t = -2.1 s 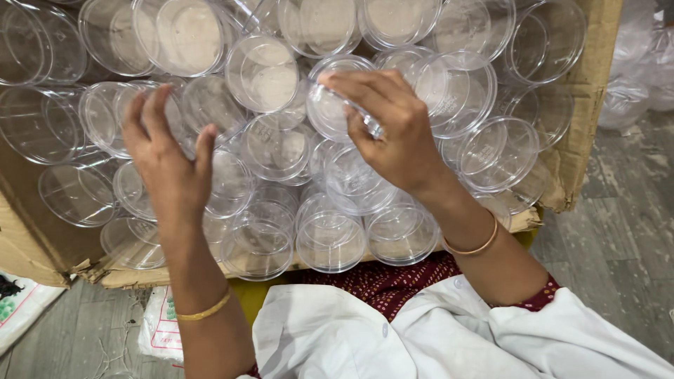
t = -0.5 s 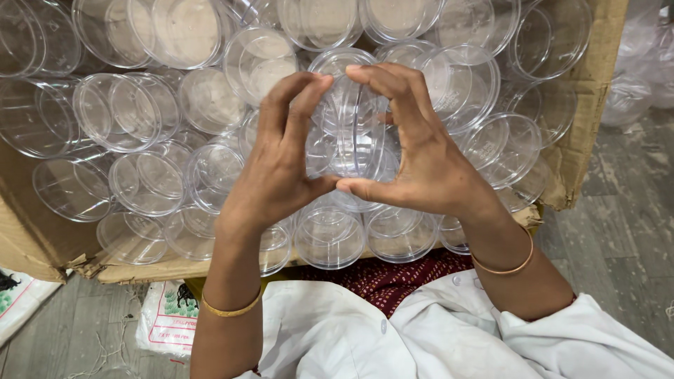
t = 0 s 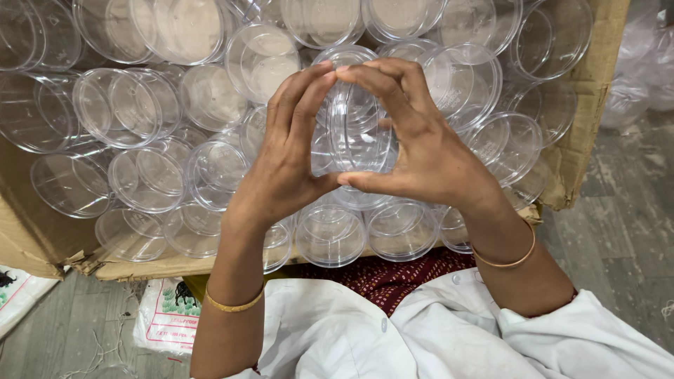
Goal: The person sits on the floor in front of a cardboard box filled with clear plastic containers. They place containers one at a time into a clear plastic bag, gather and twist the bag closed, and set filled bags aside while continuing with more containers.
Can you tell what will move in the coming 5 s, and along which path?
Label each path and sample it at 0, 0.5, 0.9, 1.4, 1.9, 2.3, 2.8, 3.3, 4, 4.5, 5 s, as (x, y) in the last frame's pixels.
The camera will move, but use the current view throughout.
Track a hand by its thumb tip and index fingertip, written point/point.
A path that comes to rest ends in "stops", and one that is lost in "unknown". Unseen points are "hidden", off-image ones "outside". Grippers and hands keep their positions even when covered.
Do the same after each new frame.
clear round plastic container: (350, 126) (181, 199) (205, 196) (250, 191) (233, 233) (200, 216) (191, 227) (225, 285) stops
printed milk bags packet: (168, 316) (168, 316) (168, 316) (168, 316) (168, 316) (168, 316) (168, 316) (168, 316) (168, 316) outside outside
left hand: (352, 178)/(333, 73) (247, 223)/(174, 125) (261, 226)/(196, 143) (284, 217)/(244, 151) (254, 257)/(246, 170) (230, 243)/(217, 160) (235, 246)/(184, 219) (149, 286)/(132, 271) (161, 343)/outside (66, 326)/(73, 342) (130, 310)/(102, 319)
right hand: (346, 186)/(346, 74) (229, 248)/(196, 133) (236, 233)/(237, 132) (268, 226)/(260, 141) (261, 257)/(248, 181) (228, 248)/(212, 162) (269, 243)/(271, 197) (314, 257)/(313, 222) (318, 248)/(319, 213) (310, 248)/(308, 217) (313, 251)/(315, 217)

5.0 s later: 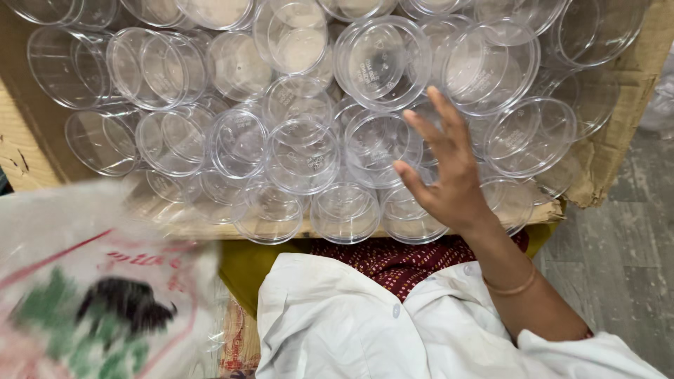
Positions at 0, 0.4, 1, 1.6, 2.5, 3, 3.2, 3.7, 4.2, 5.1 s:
printed milk bags packet: (105, 295) (222, 285) (283, 229) (306, 231) (310, 232) (292, 243) (274, 243) (287, 245) stops
bundle of thin plastic bags: hidden hidden hidden hidden (361, 175) (377, 176) (376, 166) (367, 167) (365, 175) (386, 153)
left hand: (170, 220)/(139, 228) (167, 239)/(131, 225) (272, 216)/(239, 156) (281, 181)/(273, 169) (294, 190)/(280, 180) (257, 223)/(246, 194) (227, 213)/(215, 184) (375, 138)/(358, 74) (370, 158)/(361, 136) (408, 94)/(405, 83)
right hand: (393, 164)/(408, 112) (376, 230)/(353, 164) (332, 154)/(324, 110) (364, 211)/(366, 180) (381, 190)/(395, 176) (412, 183)/(416, 162) (419, 165)/(420, 142) (405, 167)/(403, 141) (392, 172)/(400, 138) (455, 128)/(460, 118)

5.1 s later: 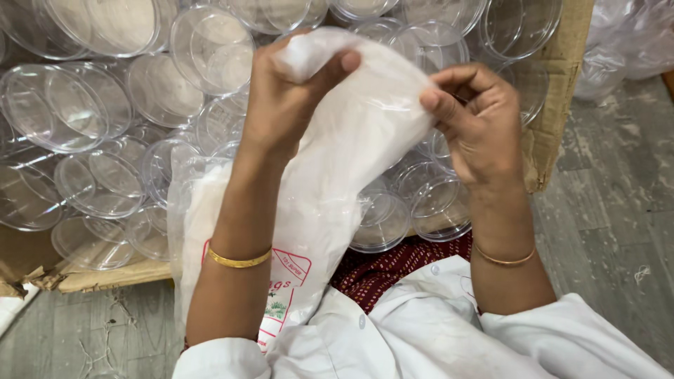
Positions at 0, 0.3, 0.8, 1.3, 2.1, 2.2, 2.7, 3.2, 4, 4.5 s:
bundle of thin plastic bags: (348, 137) (352, 145) (356, 171) (354, 176) (407, 190) (407, 177) (425, 174) (391, 198) (399, 213) (421, 184)
clear lidded plastic container: (427, 58) (427, 58) (427, 58) (427, 58) (427, 58) (427, 58) (520, 76) (494, 179) (560, 197) (594, 256)
clear plastic bag: hidden (396, 102) (416, 146) (452, 154) (486, 151) (476, 142) (487, 159) (474, 190) (522, 206) (597, 237)
left hand: (363, 57)/(359, 44) (376, 49)/(348, 50) (387, 91)/(395, 78) (377, 98)/(365, 116) (449, 114)/(481, 87) (431, 109)/(447, 60) (456, 118)/(480, 84) (456, 155)/(462, 123) (461, 160)/(487, 150) (506, 114)/(496, 100)
right hand: (427, 97)/(431, 85) (442, 80)/(434, 69) (472, 92)/(450, 115) (533, 127)/(517, 138) (565, 83)/(564, 80) (554, 94)/(560, 87) (574, 105)/(564, 95) (506, 154)/(525, 143) (574, 133)/(556, 127) (613, 180)/(594, 199)

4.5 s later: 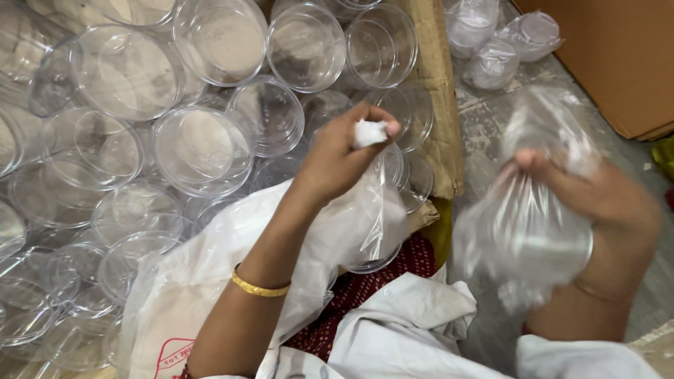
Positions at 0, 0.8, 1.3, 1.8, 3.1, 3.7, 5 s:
bundle of thin plastic bags: (342, 221) (350, 217) (339, 228) (324, 241) (334, 198) (334, 198) (259, 260)
clear lidded plastic container: (356, 156) (356, 156) (356, 156) (356, 156) (500, 103) hidden hidden
clear plastic bag: hidden hidden (399, 176) (364, 189) (506, 87) hidden hidden
left hand: (397, 135)/(387, 122) (375, 138)/(376, 123) (378, 166)/(365, 175) (315, 167)/(309, 140) (392, 58)/(391, 64) (368, 80)/(374, 74) (168, 160)/(148, 167)
right hand: (527, 160)/(520, 180) (385, 141)/(387, 121) (430, 150)/(420, 153) (408, 151)/(395, 136) (518, 56)/(524, 65) (390, 95)/(388, 84) (262, 102)/(251, 97)

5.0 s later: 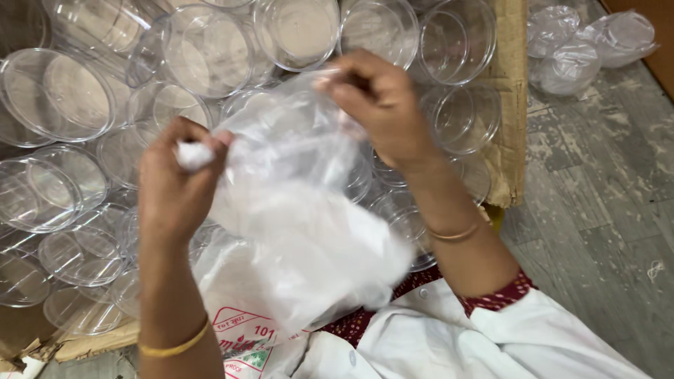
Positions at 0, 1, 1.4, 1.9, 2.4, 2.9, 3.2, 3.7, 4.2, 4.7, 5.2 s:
clear lidded plastic container: (265, 132) (386, 113) (439, 270) (556, 115) hidden hidden hidden hidden hidden hidden hidden
bundle of thin plastic bags: (305, 247) (356, 249) (385, 230) (402, 221) (411, 223) (406, 226) (409, 238) (447, 214) (443, 207) (438, 201) (399, 253)
clear plastic bag: (290, 147) (374, 170) (449, 213) (569, 108) hidden hidden hidden hidden hidden hidden hidden
bagged clear container: (569, 67) (569, 67) (569, 67) (569, 67) (569, 67) (569, 67) (569, 67) (569, 67) (565, 75) outside hidden
left hand: (233, 141)/(216, 145) (343, 90)/(336, 99) (472, 99)/(453, 101) (465, 114)/(469, 104) (479, 111)/(482, 116) (480, 128)/(461, 132) (483, 152)/(466, 150) (443, 213)/(459, 195) (381, 200)/(373, 203) (444, 182)/(444, 174) (458, 160)/(444, 182)
right hand: (329, 92)/(320, 87) (421, 91)/(412, 96) (474, 203)/(435, 209) (616, 73)/(604, 81) (499, 144)/(496, 130) (495, 144)/(485, 138) (547, 117)/(540, 111) (486, 79)/(488, 75) (591, 96)/(615, 118) (583, 52)/(574, 45) (486, 162)/(474, 162)

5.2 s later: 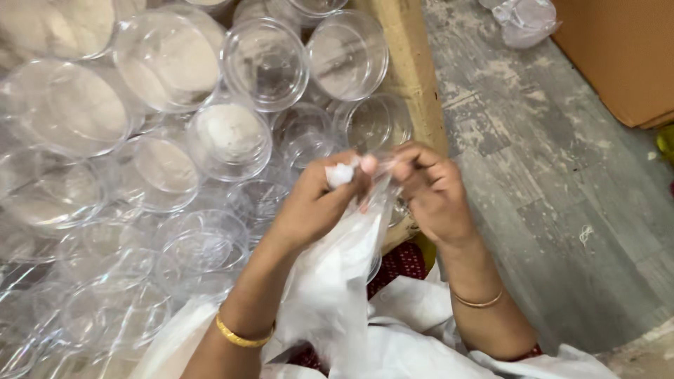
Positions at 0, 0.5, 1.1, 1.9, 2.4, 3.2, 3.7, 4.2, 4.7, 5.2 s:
bundle of thin plastic bags: (332, 274) (308, 316) (329, 305) (351, 268) (338, 246) (329, 251) (325, 267) (320, 269) (315, 270) (367, 244)
clear lidded plastic container: hidden (359, 240) (396, 214) (442, 262) (476, 186) hidden hidden hidden hidden hidden
clear plastic bag: (377, 205) (350, 276) (368, 252) (437, 242) (478, 176) hidden hidden hidden hidden hidden
clear lidded plastic container: hidden (307, 175) (307, 175) (307, 175) (307, 175) (307, 175) (307, 175) (307, 175) (342, 187) (441, 172)
clear plastic bag: hidden hidden hidden hidden hidden hidden (366, 231) (333, 231) (343, 211) (430, 189)
left hand: (372, 172)/(366, 194) (310, 254)/(302, 228) (347, 212)/(349, 165) (391, 153)/(391, 135) (365, 141)/(369, 141) (351, 168)/(347, 165) (332, 182)/(338, 193) (290, 167)/(287, 159) (309, 158)/(306, 141) (404, 128)/(405, 128)
right hand: (402, 168)/(395, 168) (413, 223)/(402, 221) (439, 202)/(431, 176) (448, 201)/(402, 214) (480, 125)/(491, 134) (379, 168)/(377, 163) (413, 171)/(404, 190) (365, 168)/(368, 166) (402, 163)/(406, 157) (489, 145)/(469, 135)

